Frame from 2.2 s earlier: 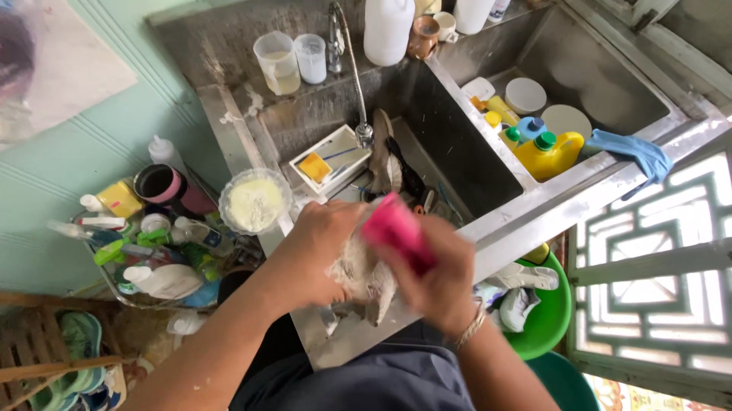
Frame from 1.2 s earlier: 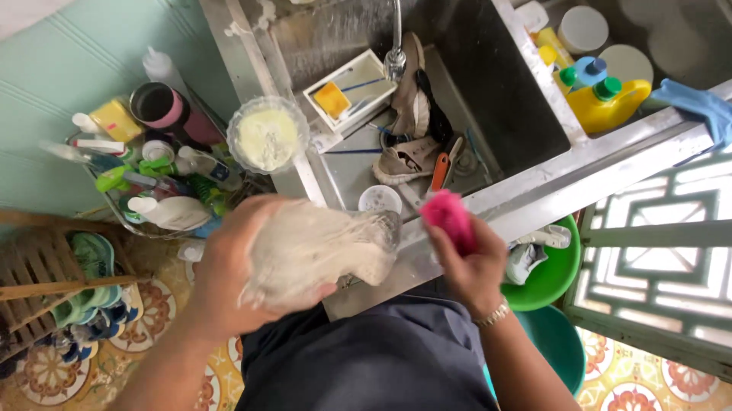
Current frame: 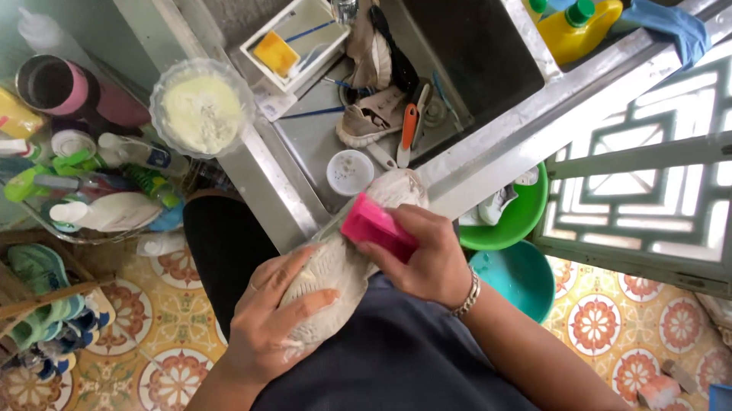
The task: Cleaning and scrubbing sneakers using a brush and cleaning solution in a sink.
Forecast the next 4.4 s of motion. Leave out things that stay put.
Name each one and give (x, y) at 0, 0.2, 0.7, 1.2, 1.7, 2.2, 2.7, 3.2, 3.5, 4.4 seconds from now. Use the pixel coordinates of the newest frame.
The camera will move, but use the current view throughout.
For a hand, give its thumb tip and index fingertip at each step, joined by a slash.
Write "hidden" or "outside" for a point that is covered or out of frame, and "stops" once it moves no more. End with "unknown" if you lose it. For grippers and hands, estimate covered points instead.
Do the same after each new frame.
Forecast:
grey-white sneaker: (341, 263) (352, 254) (339, 258) (343, 256) (342, 247) (334, 243) (333, 242) (337, 245) (340, 242) (340, 231)
pink scrub brush: (379, 228) (418, 173) (386, 210) (397, 198) (419, 194) (404, 193) (405, 190) (391, 184) (382, 187) (434, 196)
left hand: (334, 324)/(331, 289) (328, 325)/(329, 294) (321, 321)/(325, 295) (325, 321)/(327, 296) (318, 313)/(312, 284) (310, 297)/(299, 276) (307, 299)/(298, 279) (311, 301)/(314, 282) (312, 302)/(315, 284) (316, 290)/(299, 268)
right hand: (373, 234)/(378, 217) (400, 192)/(416, 184) (376, 232)/(383, 217) (386, 212)/(393, 196) (404, 213)/(412, 209) (395, 208)/(404, 193) (391, 208)/(400, 199) (384, 197)/(397, 190) (371, 207)/(373, 191) (410, 222)/(413, 213)

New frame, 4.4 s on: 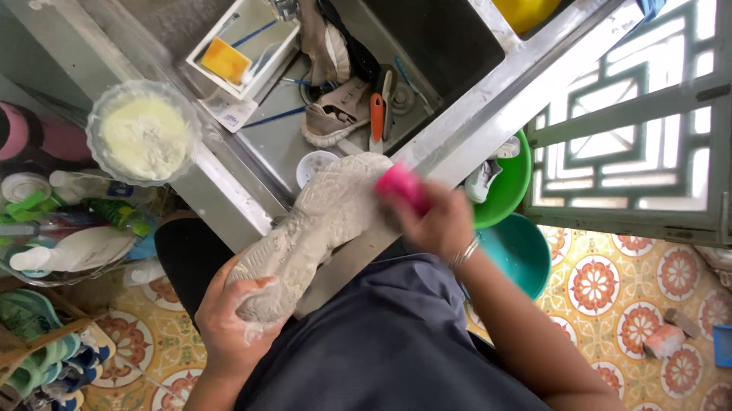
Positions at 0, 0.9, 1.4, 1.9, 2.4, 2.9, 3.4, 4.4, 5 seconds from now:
grey-white sneaker: (309, 236) (311, 237) (309, 240) (314, 237) (305, 241) (314, 240) (307, 243) (241, 243) (245, 240)
pink scrub brush: (401, 188) (392, 210) (369, 221) (410, 170) (355, 218) (381, 155) (330, 209) hidden (363, 122)
left hand: (291, 300)/(269, 282) (292, 296)/(260, 279) (292, 297)/(263, 280) (295, 297)/(268, 283) (292, 302)/(263, 287) (289, 305)/(278, 283) (291, 308)/(285, 289) (237, 314)/(195, 291) (238, 264)/(193, 237)
right hand: (379, 218)/(383, 208) (377, 231)/(384, 213) (375, 216)/(384, 203) (380, 201)/(384, 197) (359, 213)/(364, 199) (358, 186)/(371, 172) (336, 218)/(339, 197) (323, 188)/(332, 167) (357, 118)/(358, 119)

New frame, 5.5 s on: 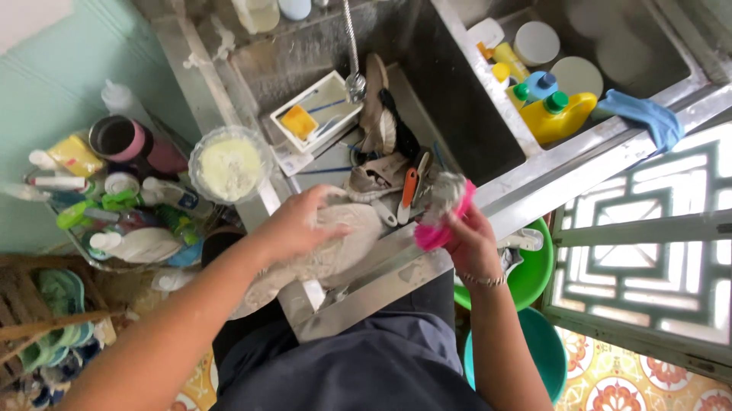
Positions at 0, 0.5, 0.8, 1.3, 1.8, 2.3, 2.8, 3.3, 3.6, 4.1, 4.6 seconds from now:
grey-white sneaker: (315, 253) (396, 238) (401, 221) (386, 239) (404, 210) (386, 215) (387, 239) (395, 218) (395, 217) (385, 205) (383, 214)
pink scrub brush: (444, 212) (477, 212) (445, 195) (409, 208) (452, 156) (419, 207) (406, 204) (454, 173) (462, 167) (409, 223) (424, 193)
left hand: (347, 235)/(331, 190) (407, 271)/(404, 202) (427, 237)/(404, 163) (413, 222)/(411, 192) (412, 231)/(409, 192) (413, 231)/(405, 201) (415, 231)/(406, 191) (405, 236)/(405, 192) (411, 232)/(406, 185) (418, 234)/(407, 193) (409, 232)/(402, 180)
right hand: (451, 213)/(443, 194) (498, 217)/(476, 188) (434, 189)/(454, 166) (410, 199)/(420, 177) (433, 166)/(448, 144) (404, 208)/(426, 176) (421, 188)/(427, 169) (435, 175)/(455, 164) (440, 168)/(458, 154) (403, 196)/(423, 183) (417, 179)/(437, 163)

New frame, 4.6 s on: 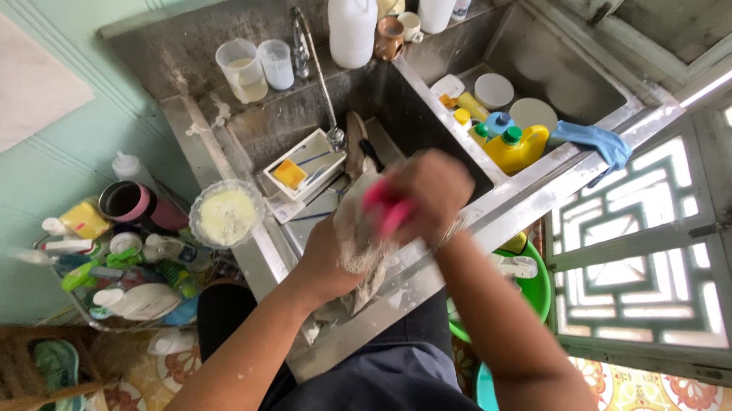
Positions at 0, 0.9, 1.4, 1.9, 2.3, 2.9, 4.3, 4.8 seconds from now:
grey-white sneaker: (359, 234) (349, 214) (355, 231) (355, 226) (358, 232) (356, 230) (346, 227) (351, 225)
pink scrub brush: (387, 208) (366, 240) (395, 201) (378, 233) (408, 194) (403, 201) (388, 229) (363, 263)
left hand: (384, 249)/(373, 203) (323, 173)/(354, 165) (332, 180)/(360, 170) (341, 179)/(359, 172) (339, 184)/(360, 172) (334, 181)/(357, 174) (316, 180)/(337, 167) (323, 181)/(345, 169)
right hand: (379, 196)/(394, 182) (357, 244)/(374, 218) (373, 221)/(386, 208) (367, 242)/(381, 230) (387, 214)/(403, 211) (378, 222)/(392, 215) (368, 244)/(380, 224) (351, 271)/(366, 251)

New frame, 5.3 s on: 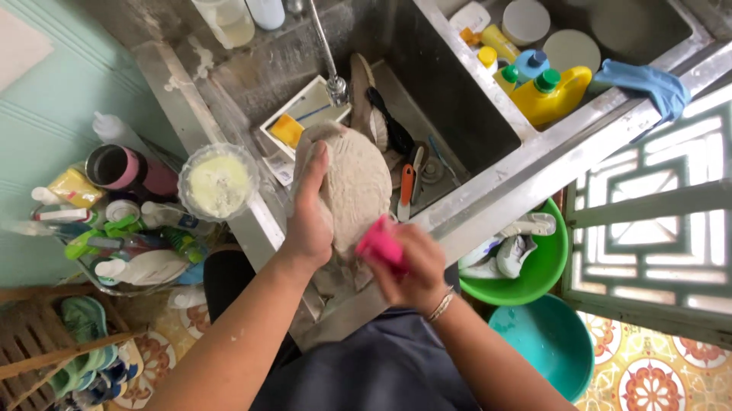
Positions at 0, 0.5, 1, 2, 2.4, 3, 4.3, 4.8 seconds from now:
grey-white sneaker: (349, 200) (346, 190) (344, 186) (378, 196) (392, 201) (365, 208) (210, 266) (346, 237)
pink scrub brush: (382, 244) (396, 188) (382, 224) (417, 224) (418, 243) (399, 251) (257, 151) (405, 197)
left hand: (317, 147)/(339, 128) (325, 145)/(333, 127) (324, 141)/(331, 121) (358, 174)/(357, 138) (340, 270)/(332, 254) (344, 281)/(350, 254) (212, 262)/(191, 238) (266, 268)/(254, 246)
right hand: (367, 247)/(379, 233) (377, 210)/(392, 195) (367, 232)/(384, 211) (375, 246)/(412, 185) (409, 232)/(406, 197) (382, 229)/(368, 208) (254, 157)/(257, 146) (394, 201)/(395, 183)

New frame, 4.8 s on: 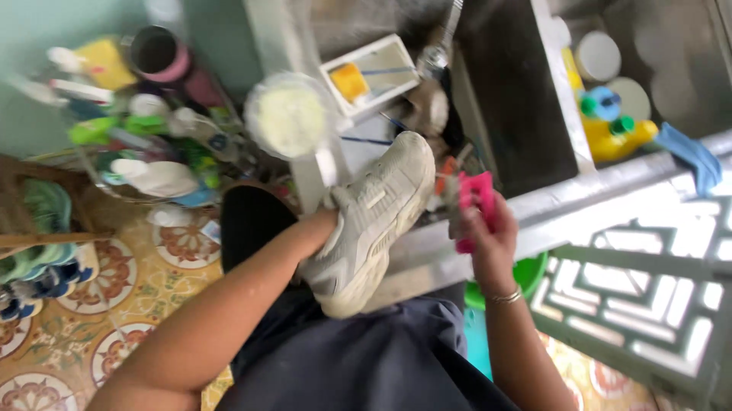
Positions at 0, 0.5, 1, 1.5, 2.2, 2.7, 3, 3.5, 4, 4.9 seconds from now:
grey-white sneaker: (372, 223) (371, 235) (371, 241) (371, 241) (370, 238) (370, 239) (372, 237) (368, 231) (341, 253) (343, 255)
pink scrub brush: (474, 210) (427, 249) (433, 246) (459, 223) (432, 242) (448, 228) (446, 233) (449, 233) (439, 251) (438, 250)
left hand: (282, 226)/(275, 200) (314, 246)/(311, 225) (316, 247)/(314, 229) (317, 251)/(317, 236) (317, 253)/(318, 242) (316, 255)/(317, 246) (317, 255)/(318, 248) (317, 254)/(320, 250) (317, 253)/(321, 252) (328, 253)/(334, 256)
right hand: (464, 210)/(465, 192) (418, 261)/(431, 244) (427, 250)/(438, 240) (441, 244)/(446, 229) (428, 250)/(438, 232) (432, 244)/(443, 234) (433, 248)/(444, 241) (430, 247)/(446, 234) (430, 259)/(445, 247) (427, 261)/(442, 248)

